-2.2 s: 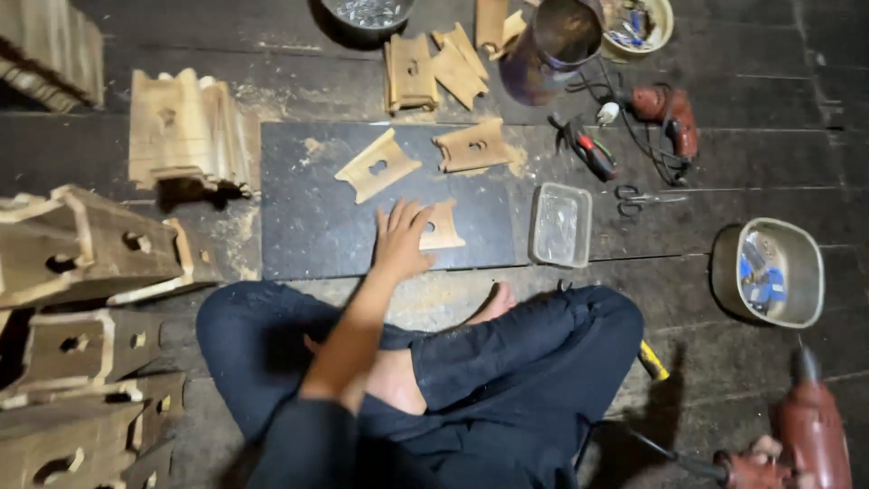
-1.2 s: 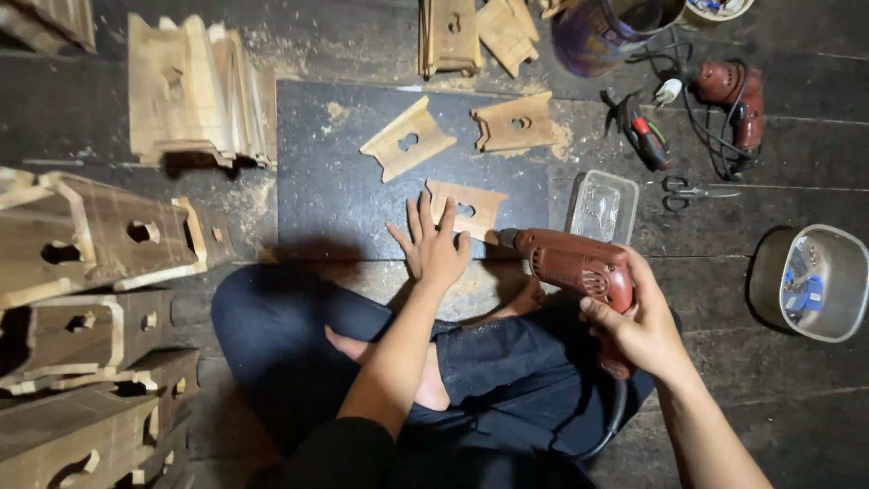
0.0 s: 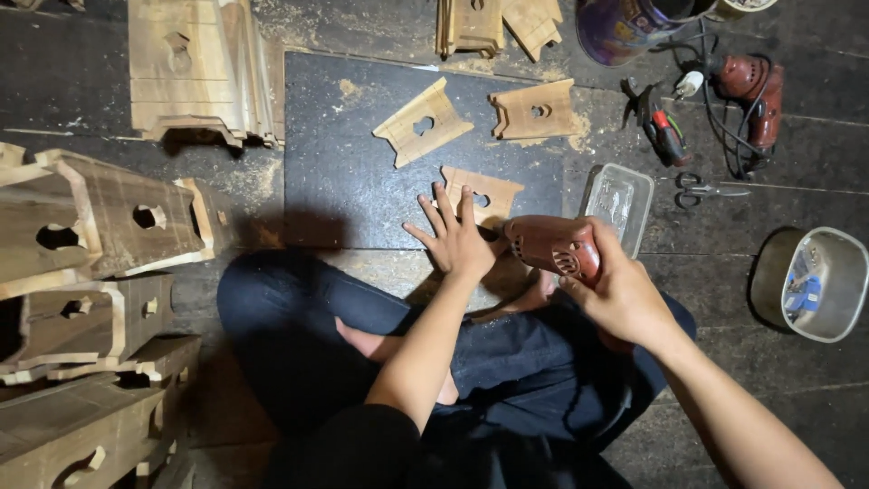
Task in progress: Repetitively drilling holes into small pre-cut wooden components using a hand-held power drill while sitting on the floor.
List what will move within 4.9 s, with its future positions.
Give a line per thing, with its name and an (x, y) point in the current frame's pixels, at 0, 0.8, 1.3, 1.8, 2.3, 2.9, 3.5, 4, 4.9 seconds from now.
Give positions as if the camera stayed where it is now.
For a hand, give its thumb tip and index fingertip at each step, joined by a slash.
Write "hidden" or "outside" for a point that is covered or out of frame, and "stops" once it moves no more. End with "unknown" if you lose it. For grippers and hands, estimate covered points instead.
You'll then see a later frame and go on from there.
red power drill: (554, 247) (541, 224) (530, 224) (507, 219) (563, 230) (560, 243) (544, 239) (586, 254) (595, 272)
left hand: (488, 238)/(464, 188) (452, 219)/(439, 195) (452, 220)/(439, 196) (445, 222)/(442, 195) (478, 229)/(449, 193) (475, 224)/(448, 192) (469, 225)/(450, 194) (464, 227)/(452, 191) (466, 224)/(463, 180)
right hand: (555, 286)/(573, 218) (555, 263)/(568, 193) (531, 259)/(545, 189) (512, 265)/(521, 191) (560, 268)/(586, 198) (563, 272)/(584, 217) (539, 277)/(557, 208) (593, 296)/(618, 230) (600, 307)/(629, 253)

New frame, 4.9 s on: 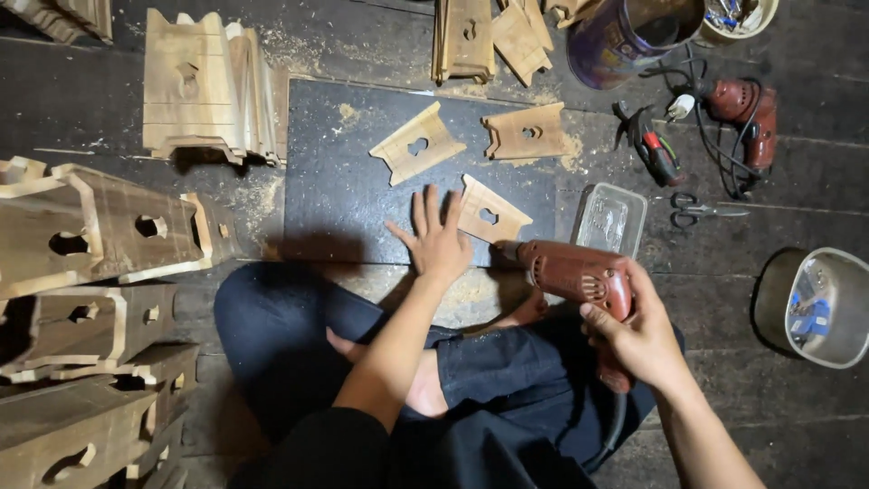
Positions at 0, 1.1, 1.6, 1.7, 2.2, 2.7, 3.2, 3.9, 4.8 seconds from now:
red power drill: (581, 277) (574, 270) (559, 257) (553, 255) (571, 235) (531, 217) (523, 215) (521, 215) (543, 240)
wooden panel with keyhole cutout: (490, 215) (492, 213) (492, 211) (490, 211) (487, 205) (482, 198) (484, 194) (485, 192) (485, 207)
left hand: (461, 236)/(457, 194) (493, 246)/(468, 205) (505, 251)/(466, 205) (505, 251)/(466, 205) (471, 233)/(452, 196) (459, 212)/(448, 197) (460, 214)/(448, 197) (476, 223)/(451, 193) (472, 230)/(454, 196)
right hand: (586, 311)/(614, 258) (575, 300)/(602, 253) (561, 293)/(575, 235) (554, 288)/(567, 230) (566, 269)/(591, 206) (538, 247)/(553, 193) (530, 242)/(546, 187) (525, 249)/(543, 185) (542, 273)/(564, 220)

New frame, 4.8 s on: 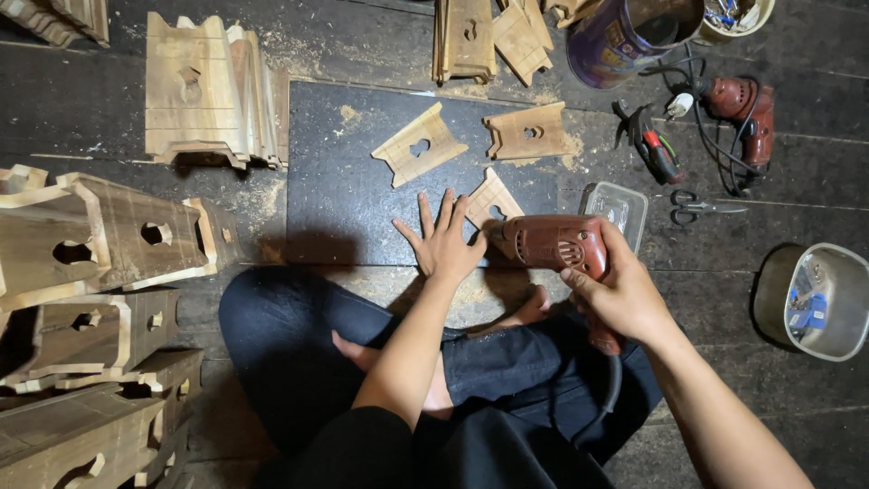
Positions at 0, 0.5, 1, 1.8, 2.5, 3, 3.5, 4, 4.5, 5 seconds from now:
red power drill: (558, 244) (541, 235) (597, 257) (695, 294) (690, 292) (680, 276) (667, 266) (615, 287) (570, 280) (588, 290)
wooden panel with keyhole cutout: (494, 208) (494, 205) (488, 207) (527, 232) (147, 64) (173, 86) stops
pale wooden panel with keyhole cutout: (420, 145) (420, 145) (420, 145) (420, 145) (420, 145) (420, 145) (461, 224) (468, 221) (469, 214) (475, 218)
left hand: (482, 232)/(463, 197) (491, 241)/(463, 196) (489, 239)/(456, 196) (525, 237)/(496, 223) (175, 109)/(191, 119) (403, 156)/(382, 129) (439, 239)/(451, 212) (467, 241)/(448, 195) (457, 246)/(441, 197) (464, 249)/(455, 199)
right hand: (557, 278)/(579, 224) (542, 270)/(550, 216) (603, 293)/(628, 236) (696, 333)/(715, 304) (688, 329)/(712, 301) (677, 305)/(704, 292) (667, 294)/(691, 280) (621, 325)/(642, 287) (582, 318)/(603, 268) (597, 328)/(618, 285)

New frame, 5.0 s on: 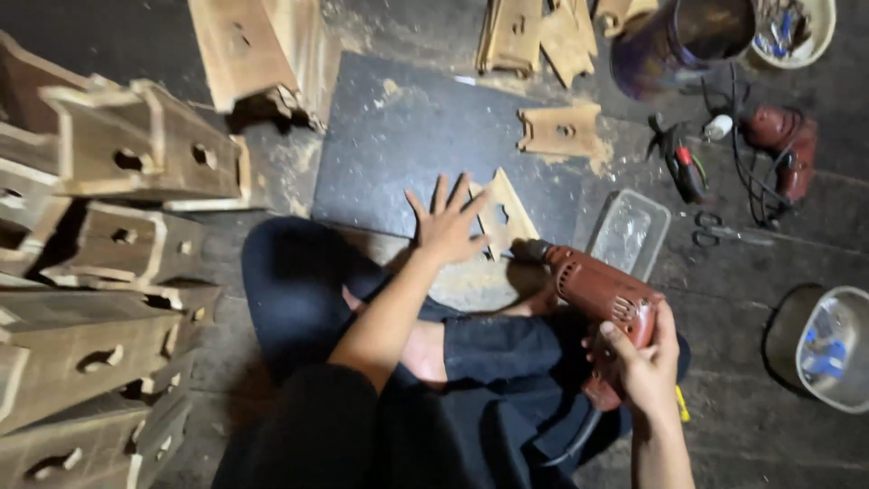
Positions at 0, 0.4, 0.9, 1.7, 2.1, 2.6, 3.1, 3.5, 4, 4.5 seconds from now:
red power drill: (606, 295) (594, 288) (582, 285) (556, 268) (584, 258) (559, 218) (551, 212) (545, 205) (542, 206) (576, 249)
pale wooden panel with keyhole cutout: (501, 215) (507, 215) (510, 215) (513, 216) (508, 211) (503, 205) (505, 201) (505, 199) (506, 198) (512, 213)
left hand: (487, 243)/(484, 193) (497, 241)/(487, 193) (502, 243)/(489, 195) (492, 250)/(490, 195) (498, 241)/(485, 189) (480, 203)/(476, 184) (481, 207)/(476, 186) (487, 211)/(478, 187) (492, 223)/(479, 185) (495, 229)/(484, 190)
right hand: (610, 333)/(637, 294) (598, 326)/(629, 285) (584, 314)/(613, 275) (551, 302)/(579, 244) (578, 295)/(612, 238) (547, 251)/(582, 200) (553, 245)/(575, 192) (545, 236)/(567, 179) (545, 237)/(567, 178) (570, 281)/(602, 234)

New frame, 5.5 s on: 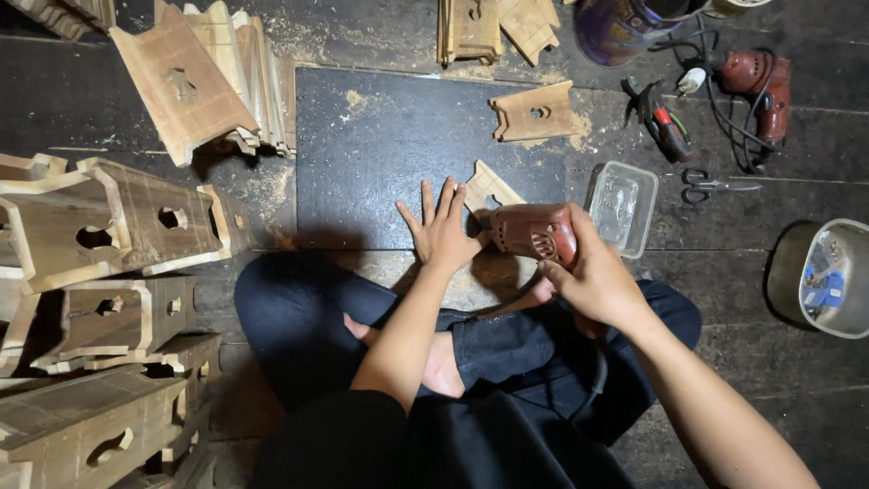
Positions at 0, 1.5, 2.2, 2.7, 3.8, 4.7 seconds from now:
red power drill: (534, 234) (610, 274) (585, 266) (572, 266) (545, 208) (518, 204)
pale wooden panel with keyhole cutout: (492, 198) (500, 227) (500, 201) (499, 206) (491, 188) (489, 182)
left hand: (488, 230)/(459, 188) (489, 251)/(487, 200) (495, 234)/(468, 192) (500, 241)/(468, 196) (464, 197)/(455, 180) (472, 222)/(455, 179)
right hand: (533, 269)/(554, 203) (617, 312)/(644, 259) (588, 298)/(616, 253) (567, 300)/(601, 237) (549, 239)/(572, 183) (521, 237)/(536, 169)

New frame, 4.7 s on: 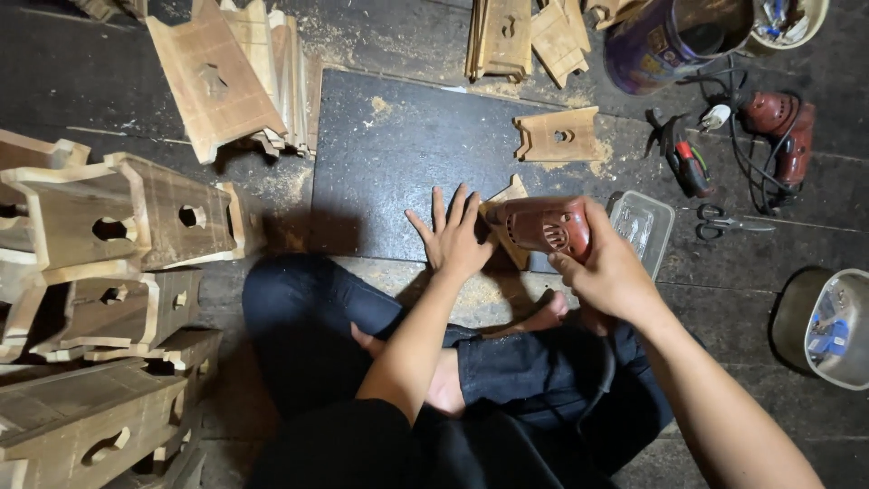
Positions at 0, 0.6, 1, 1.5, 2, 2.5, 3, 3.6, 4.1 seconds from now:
red power drill: (545, 228) (581, 258) (577, 264) (559, 257) (675, 306) (697, 348) (706, 358) (699, 338) (698, 326)
pale wooden panel with keyhole cutout: (511, 200) (512, 216) (511, 218) (510, 214) (477, 223) (485, 239) (207, 71) (224, 95) (253, 51)
left hand: (489, 239)/(476, 194) (494, 238)/(482, 199) (500, 236)/(482, 200) (507, 248)/(481, 200) (466, 255)/(482, 202) (506, 237)/(494, 200) (273, 18)/(181, 20) (321, 35)/outside (552, 162)/(569, 111)
right hand: (545, 262)/(565, 195) (577, 291)/(609, 234) (573, 297)/(602, 240) (555, 293)/(581, 228) (677, 359)/(708, 316) (696, 387)/(707, 349) (702, 392)/(725, 360) (696, 379)/(719, 356) (692, 365)/(712, 343)

